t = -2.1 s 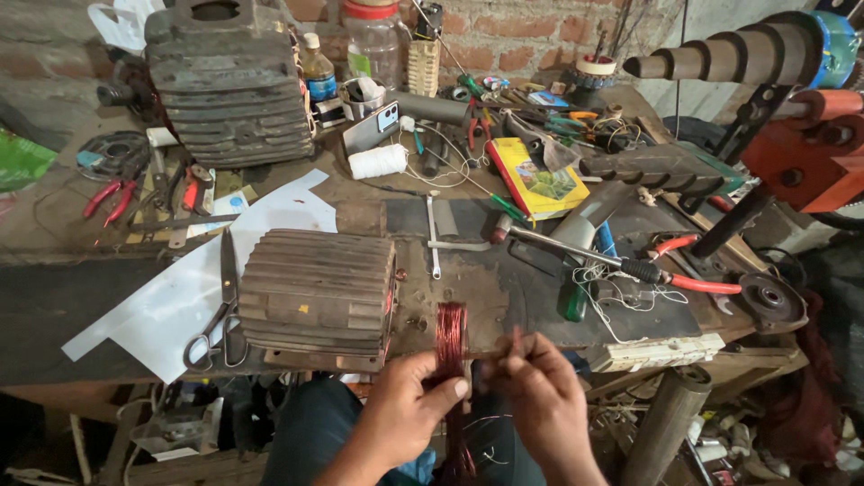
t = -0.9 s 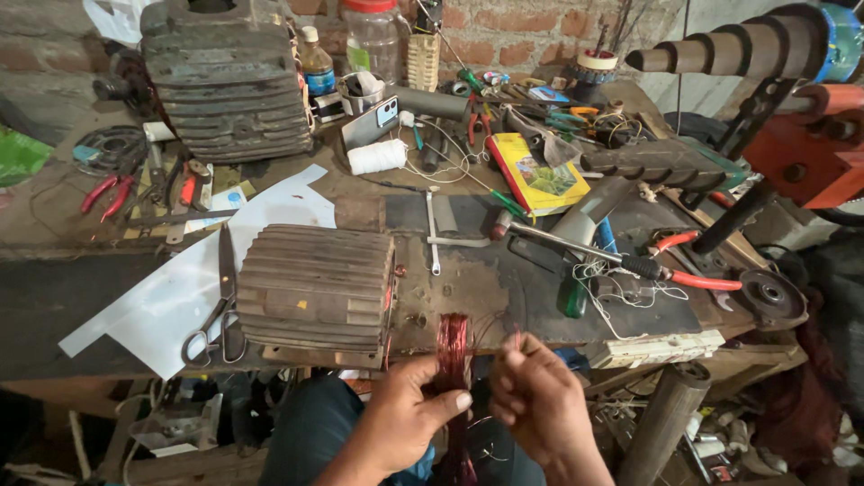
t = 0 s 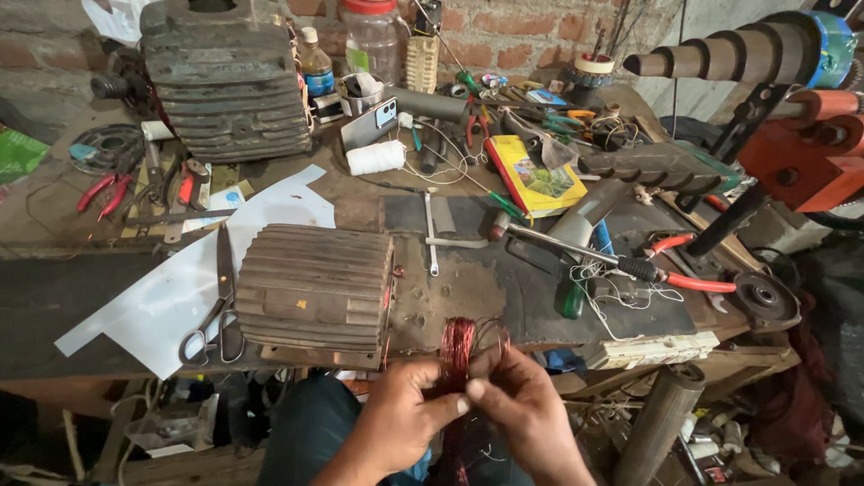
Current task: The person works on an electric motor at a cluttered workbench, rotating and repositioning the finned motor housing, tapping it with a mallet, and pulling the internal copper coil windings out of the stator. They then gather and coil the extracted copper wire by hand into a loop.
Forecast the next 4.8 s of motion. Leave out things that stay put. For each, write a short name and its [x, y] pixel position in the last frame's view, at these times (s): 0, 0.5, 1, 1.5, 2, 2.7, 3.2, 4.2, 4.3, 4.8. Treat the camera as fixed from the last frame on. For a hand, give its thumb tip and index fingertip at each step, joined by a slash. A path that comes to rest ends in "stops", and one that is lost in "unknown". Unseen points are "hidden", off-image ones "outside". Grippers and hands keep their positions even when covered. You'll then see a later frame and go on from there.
right hand: [475, 381]/[479, 376] [474, 383]/[482, 389] [508, 365]/[501, 362] [473, 385]/[479, 388] [489, 376]/[490, 377] [472, 388]/[480, 400] [472, 392]/[475, 397] [487, 386]/[469, 382] [492, 384]/[477, 382] [466, 391]/[469, 384]

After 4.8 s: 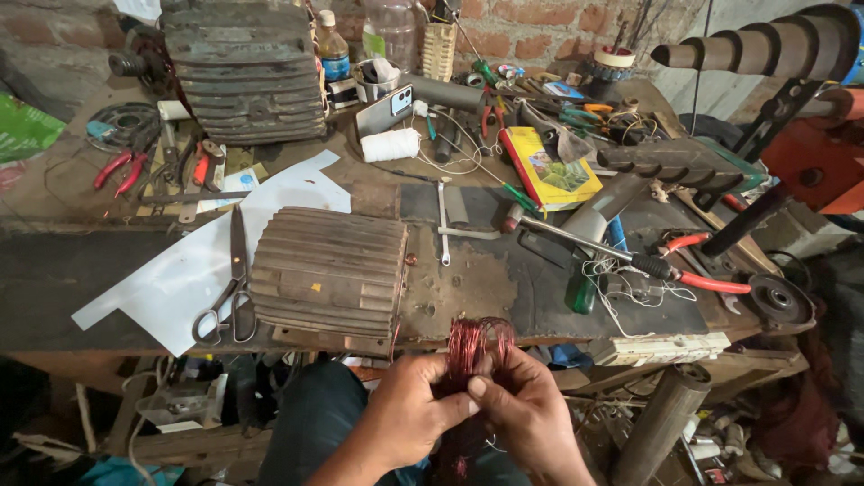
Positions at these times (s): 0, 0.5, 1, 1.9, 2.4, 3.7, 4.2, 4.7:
right hand: [477, 381]/[480, 374] [501, 363]/[492, 354] [502, 374]/[495, 360] [488, 385]/[491, 385] [496, 386]/[496, 388] [487, 385]/[489, 387] [491, 383]/[490, 386] [499, 376]/[495, 382]

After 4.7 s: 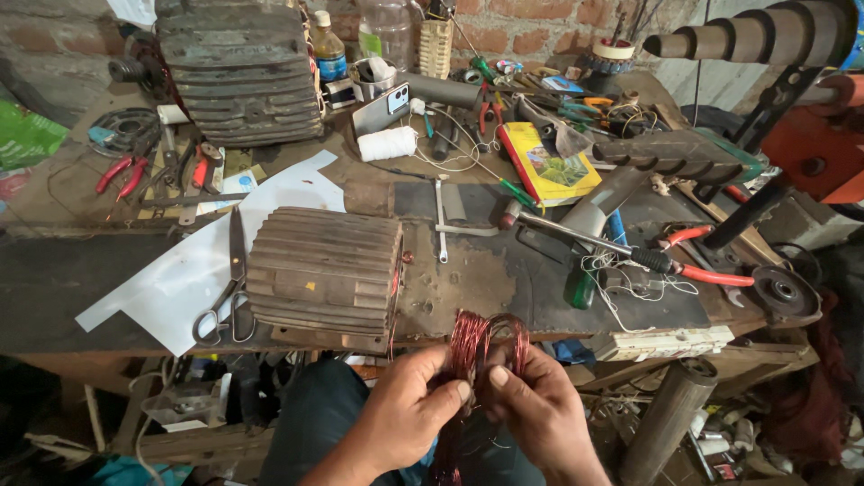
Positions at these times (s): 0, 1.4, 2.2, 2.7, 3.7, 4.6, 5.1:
left hand: [465, 386]/[480, 375] [457, 384]/[473, 374] [464, 389]/[469, 379] [463, 394]/[467, 390] [469, 403]/[471, 382] [469, 399]/[477, 381] [469, 408]/[470, 396]
right hand: [496, 372]/[492, 378] [487, 384]/[484, 385] [502, 372]/[489, 365] [482, 382]/[477, 370] [484, 379]/[479, 378] [491, 376]/[480, 369] [478, 383]/[481, 385]

